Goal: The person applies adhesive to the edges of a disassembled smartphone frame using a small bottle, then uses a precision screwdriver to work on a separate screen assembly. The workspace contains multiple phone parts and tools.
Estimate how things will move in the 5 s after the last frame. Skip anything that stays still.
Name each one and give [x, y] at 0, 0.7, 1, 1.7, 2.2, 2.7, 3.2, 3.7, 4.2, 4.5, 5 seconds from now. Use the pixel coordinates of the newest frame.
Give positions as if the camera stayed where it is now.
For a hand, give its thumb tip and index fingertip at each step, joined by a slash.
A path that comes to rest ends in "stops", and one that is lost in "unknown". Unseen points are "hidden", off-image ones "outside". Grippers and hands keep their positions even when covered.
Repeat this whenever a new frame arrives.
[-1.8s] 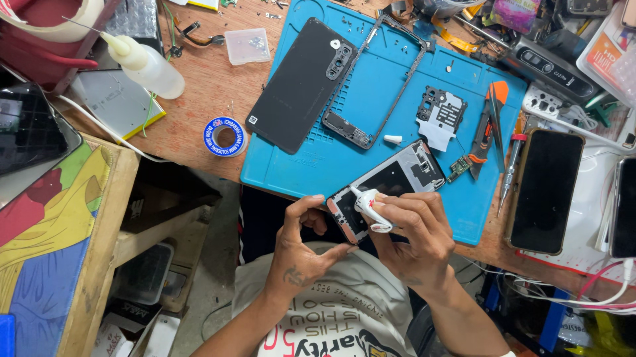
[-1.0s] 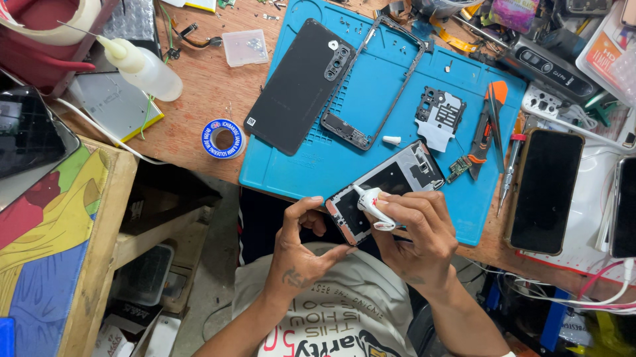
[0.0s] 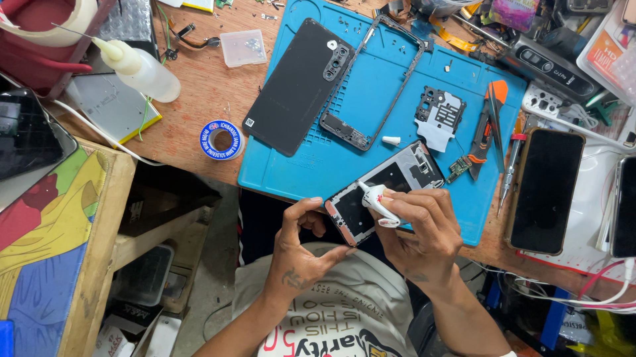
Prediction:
white glue tube: [378, 203] [377, 203] [384, 199] [385, 196] [386, 197] [390, 195] [381, 200] [392, 194] stops
right hand: [376, 213]/[385, 198] [373, 211]/[384, 200] [380, 206]/[389, 195] [381, 204]/[392, 193] [381, 202]/[393, 193] [384, 199]/[396, 192] [380, 208]/[388, 196] [385, 198]/[399, 192] stops

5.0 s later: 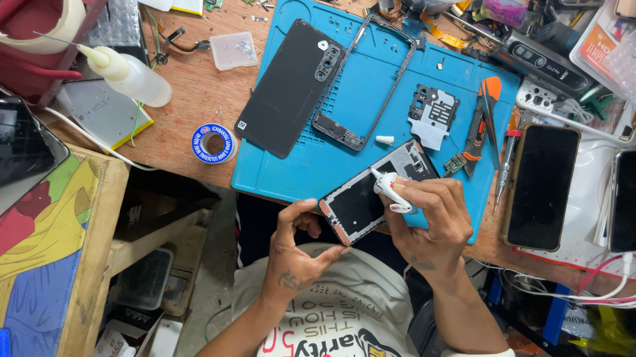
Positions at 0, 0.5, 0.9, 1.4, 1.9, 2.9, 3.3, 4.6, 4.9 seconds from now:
white glue tube: [390, 190] [394, 190] [478, 190] [492, 207] [486, 206] [482, 205] stops
left hand: [347, 253]/[312, 202] [349, 254]/[312, 200] [323, 205]/[319, 198] [371, 179]/[366, 180] [366, 175]/[358, 181] [364, 178]/[364, 171] [356, 175]/[348, 168] [353, 165]/[344, 165] [360, 171]/[350, 171]
right hand: [385, 196]/[397, 187] [385, 194]/[402, 188] [486, 201]/[492, 181] [500, 217]/[498, 207] [494, 217]/[494, 206] [489, 216]/[491, 204] [490, 214]/[491, 202] stops

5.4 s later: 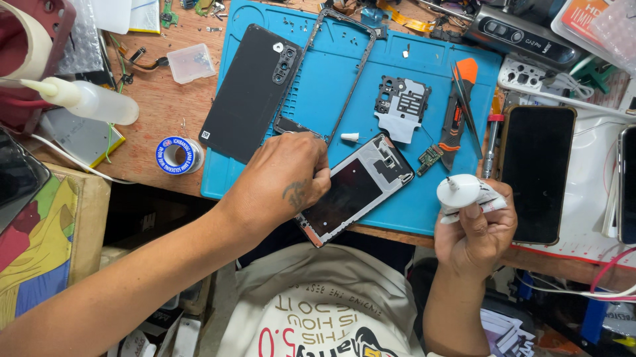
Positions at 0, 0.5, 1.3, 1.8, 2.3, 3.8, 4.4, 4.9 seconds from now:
white glue tube: [465, 194] [465, 196] [464, 196] [465, 194] [457, 197] [342, 198] stops
left hand: [323, 170]/[313, 174] [334, 178]/[333, 174] [323, 179]/[313, 172] [319, 169]/[312, 165] [246, 150]/[250, 170] [315, 270]/[251, 192] [313, 267]/[252, 192] [310, 263]/[252, 191]
right hand: [473, 207]/[478, 194] [472, 209]/[478, 195] [471, 208]/[478, 195] [472, 206]/[479, 195] [459, 206]/[473, 190] [337, 205]/[343, 192] [335, 209]/[341, 196] [339, 204]/[346, 193]

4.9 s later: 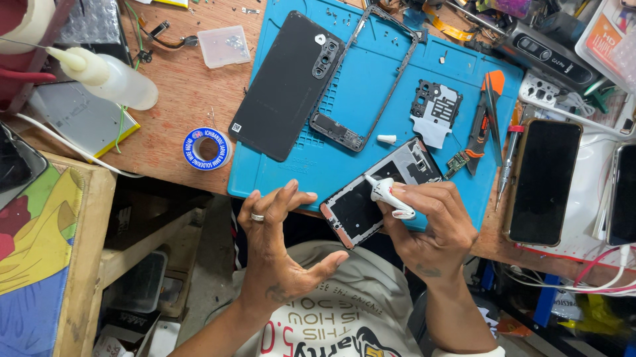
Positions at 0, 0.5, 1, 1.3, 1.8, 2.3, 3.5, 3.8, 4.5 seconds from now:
white glue tube: [390, 196] [387, 198] [388, 198] [386, 200] [396, 194] [401, 190] [401, 189] [397, 193] [406, 186]
left hand: [347, 259]/[293, 185] [345, 258]/[292, 186] [345, 256]/[294, 185] [344, 256]/[293, 185] [338, 251]/[292, 185] [336, 245]/[291, 184] [333, 241]/[291, 184] stops
right hand: [380, 201]/[396, 190] [378, 203]/[394, 191] [380, 203]/[394, 193] [376, 206]/[393, 195] [385, 199]/[403, 188] [390, 195]/[409, 186] [390, 194]/[409, 185] [388, 196]/[405, 187] [397, 189]/[415, 181]

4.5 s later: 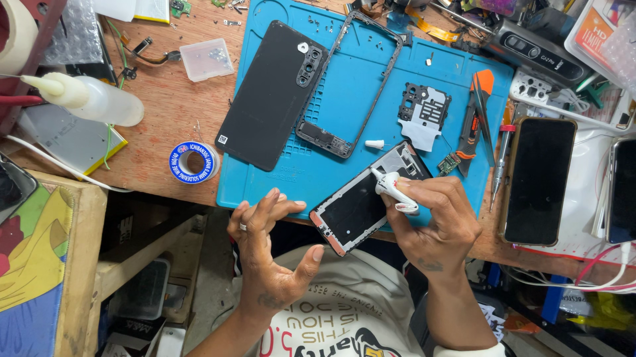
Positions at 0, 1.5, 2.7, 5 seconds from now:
white glue tube: [394, 190] [399, 187] [409, 185] [467, 191]
left hand: [321, 248]/[277, 193] [293, 234]/[282, 223] [287, 227]/[280, 227] unknown
right hand: [385, 194]/[402, 186] [391, 190]/[406, 181] [400, 192]/[421, 181] [474, 202]/[475, 180]

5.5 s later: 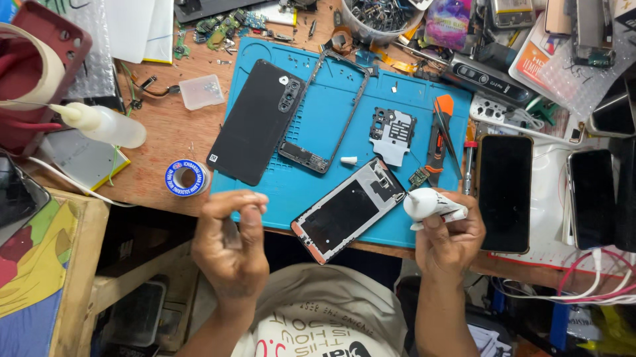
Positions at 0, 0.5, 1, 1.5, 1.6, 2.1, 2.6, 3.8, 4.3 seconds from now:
white glue tube: [430, 206] [385, 204] [376, 200] stops
left hand: [253, 205]/[250, 199] [278, 225]/[278, 219] stops
right hand: [432, 217]/[442, 199] [375, 210]/[391, 197] [366, 206]/[380, 192] [367, 204]/[380, 190] [367, 203]/[380, 190] [367, 205]/[380, 193] stops

